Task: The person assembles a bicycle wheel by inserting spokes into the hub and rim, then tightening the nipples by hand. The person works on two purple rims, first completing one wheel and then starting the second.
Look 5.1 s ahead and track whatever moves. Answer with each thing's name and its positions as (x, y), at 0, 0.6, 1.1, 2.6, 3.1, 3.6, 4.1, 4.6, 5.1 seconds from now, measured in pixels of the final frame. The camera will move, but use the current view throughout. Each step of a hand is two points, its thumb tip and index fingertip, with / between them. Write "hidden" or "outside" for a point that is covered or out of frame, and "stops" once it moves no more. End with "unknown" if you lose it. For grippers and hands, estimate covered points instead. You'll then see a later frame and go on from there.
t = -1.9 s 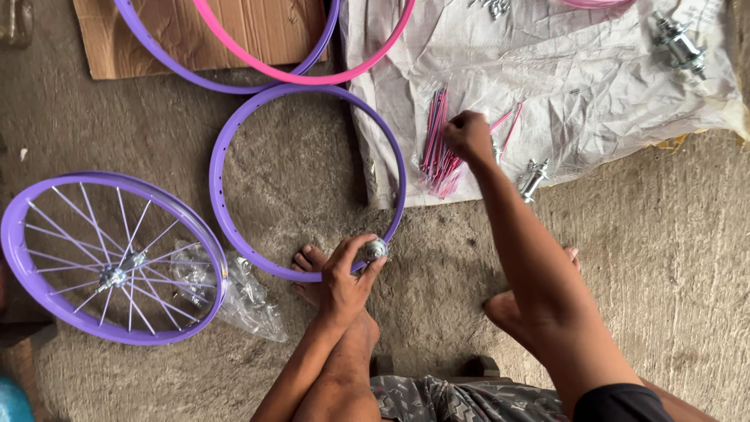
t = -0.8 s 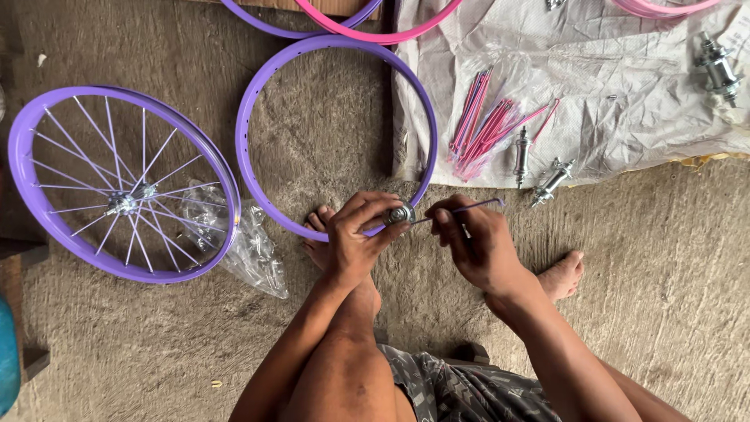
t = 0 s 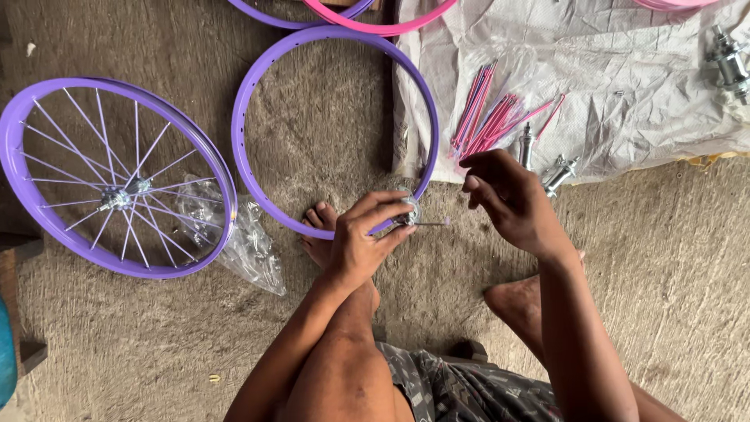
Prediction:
silver wheel hub: (404, 211) (397, 206) (407, 216) (396, 196) (401, 199) (405, 204) (406, 203) (406, 204) (391, 210)
purple spoke: (429, 223) (430, 218) (435, 196) hidden hidden hidden hidden hidden hidden
purple spoke: hidden hidden hidden hidden hidden hidden hidden (482, 198) (321, 144)
purple spoke: hidden hidden hidden hidden hidden hidden hidden (508, 151) (482, 203)
left hand: (411, 230)/(409, 205) (402, 219)/(395, 197) (413, 227)/(410, 205) (396, 215)/(401, 194) (396, 218)/(401, 197) (401, 219)/(405, 200) (401, 218)/(406, 200) (399, 218)/(406, 199) (393, 212)/(390, 200)
right hand: (464, 184)/(458, 170) (427, 225)/(412, 215) (426, 212)/(427, 204) (464, 114)/(464, 123) (482, 127)/(480, 124) (491, 100)/(483, 100) (465, 103)/(466, 115) (491, 160)/(482, 161) (460, 223)/(451, 216)

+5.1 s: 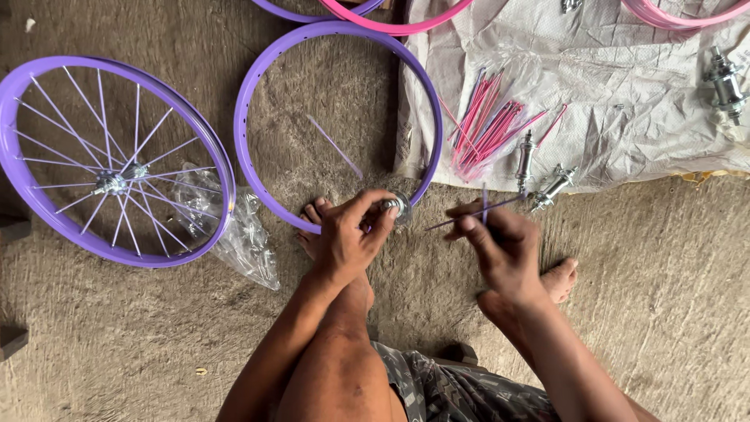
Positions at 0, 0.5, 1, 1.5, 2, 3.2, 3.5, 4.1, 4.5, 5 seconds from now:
purple spoke: (475, 213) (455, 223) (427, 210) (417, 228) hidden hidden hidden hidden hidden hidden
purple spoke: (485, 205) (461, 221) (413, 192) (407, 225) (456, 201) (444, 218) (434, 225) (434, 237) hidden hidden
left hand: (395, 210)/(393, 198) (397, 213)/(391, 200) (403, 220)/(397, 198) (405, 222)/(402, 200) (405, 220)/(401, 198) (405, 222)/(399, 201) (404, 219)/(397, 203) (404, 221)/(398, 201) (407, 223)/(400, 204) (402, 212)/(401, 197)
right hand: (462, 224)/(453, 217) (439, 224)/(432, 218) (415, 233)/(414, 196) (411, 240)/(408, 224) (461, 220)/(456, 202) (426, 234)/(417, 216) (419, 237)/(410, 225) (416, 244)/(413, 233) (417, 237)/(423, 220) (452, 187)/(444, 180)

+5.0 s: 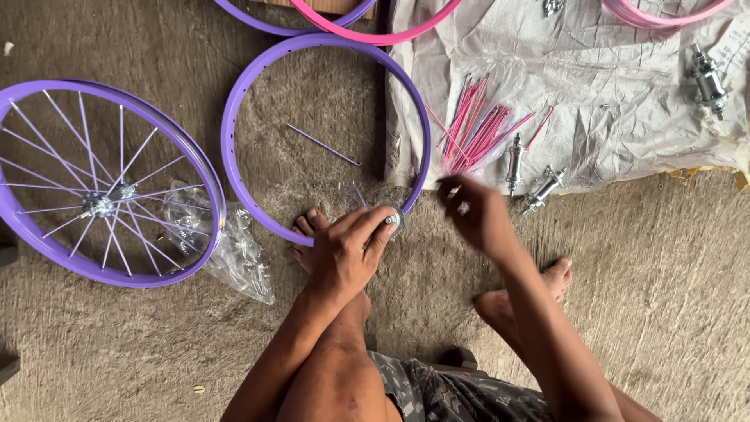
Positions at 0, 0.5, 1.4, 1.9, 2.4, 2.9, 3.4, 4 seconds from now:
silver wheel hub: (391, 220) (390, 214) (373, 222) (373, 230) (361, 229) (360, 234) (329, 205) (292, 213)
purple spoke: (322, 144) (322, 144) (322, 144) (322, 144) (322, 144) (322, 144) (322, 144) (346, 155)
purple spoke: hidden hidden hidden (403, 234) (363, 231) (359, 234) hidden hidden
left hand: (393, 224)/(391, 210) (394, 224)/(392, 206) (376, 227)/(371, 210) (375, 235)/(368, 219) (360, 226)/(351, 219) (363, 226)/(351, 222) (334, 205)/(317, 202) (286, 204)/(271, 210)
right hand: (443, 195)/(434, 189) (464, 85)/(470, 82) (494, 164)/(485, 171) (426, 232)/(425, 224) (370, 237)/(371, 226) (362, 238)/(366, 231) (344, 138)/(347, 131) (356, 178)/(348, 167)

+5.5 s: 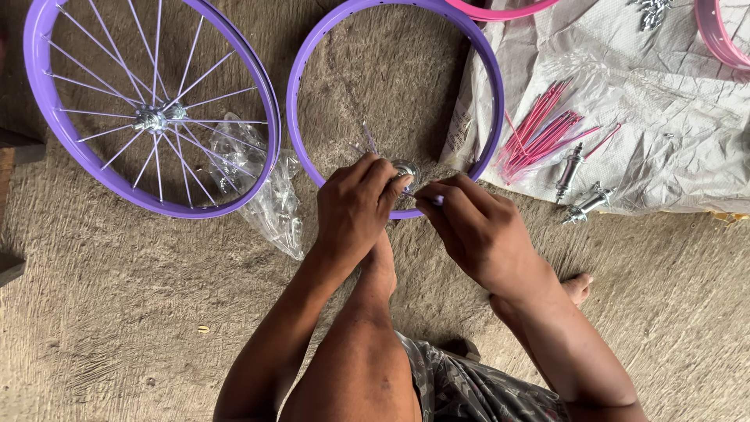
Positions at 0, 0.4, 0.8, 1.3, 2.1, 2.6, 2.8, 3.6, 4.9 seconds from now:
silver wheel hub: (402, 176) (401, 165) (393, 158) (394, 178) (424, 197) (441, 201) (440, 202) (441, 202) (459, 206)
purple spoke: hidden hidden hidden hidden hidden hidden hidden (540, 159) (516, 222)
left hand: (410, 178)/(391, 179) (409, 173)/(400, 165) (390, 171)/(389, 158) (384, 179)/(390, 168) (416, 206)/(420, 195) (436, 215)/(439, 199) (434, 216)/(436, 202) (434, 213)/(434, 203) (452, 214)/(448, 202)
right hand: (422, 212)/(428, 195) (440, 205)/(442, 173) (534, 142)/(539, 132) (563, 112)/(561, 111) (550, 120)/(564, 109) (552, 111)/(548, 120) (558, 129)/(561, 138) (562, 154)/(555, 154) (472, 234)/(478, 227)

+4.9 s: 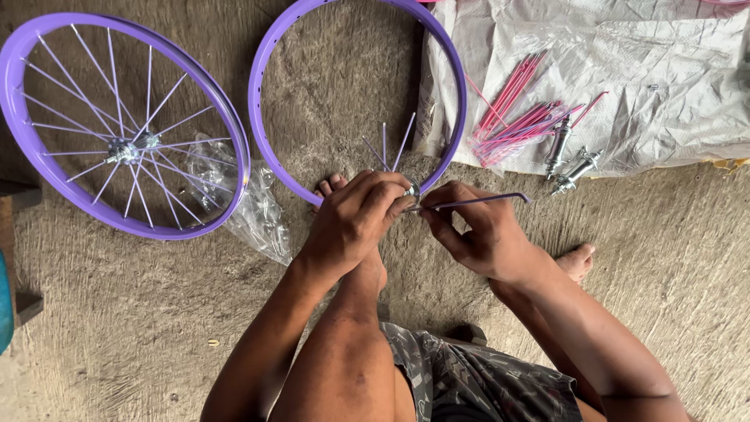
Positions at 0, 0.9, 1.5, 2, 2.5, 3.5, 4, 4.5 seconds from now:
purple spoke: (469, 202) (438, 190) (427, 193) hidden hidden hidden hidden hidden
purple spoke: hidden hidden hidden hidden (534, 128) (503, 169) (475, 207) hidden
left hand: (406, 202)/(398, 191) (408, 197)/(399, 187) (410, 199)/(401, 189) (416, 208)/(413, 197) (426, 210)/(419, 199) (414, 206)/(408, 196) (422, 216)/(412, 204) (426, 214)/(417, 201)
right hand: (428, 219)/(430, 212) (422, 217)/(423, 198) (438, 208)/(438, 183) (437, 206)/(439, 192) (558, 111)/(560, 116) (591, 179)/(584, 172) (503, 204)/(516, 207) (451, 225)/(450, 207)

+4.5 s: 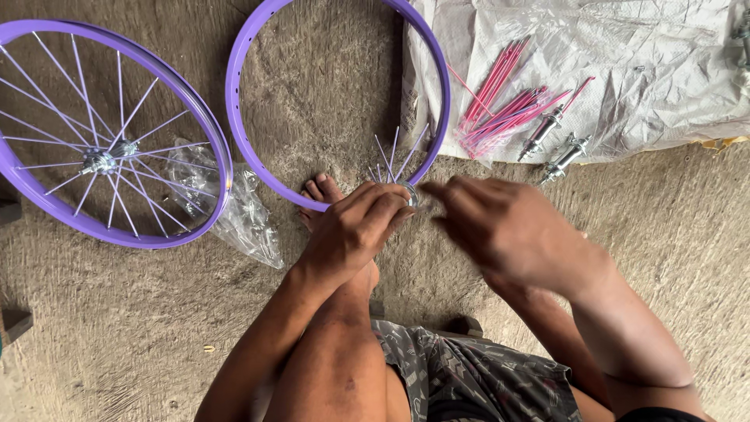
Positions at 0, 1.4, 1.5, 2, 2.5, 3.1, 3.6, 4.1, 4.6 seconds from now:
purple spoke: hidden (511, 125) (513, 127) (510, 178) (460, 201) (429, 203) hidden hidden hidden
right hand: (435, 223)/(432, 205) (540, 128)/(540, 122) (545, 122)/(546, 119) (585, 169)/(570, 170) (491, 210)/(495, 196) (443, 207)/(448, 200) (430, 215)/(435, 211) (536, 93)/(531, 87) (524, 114)/(514, 110)

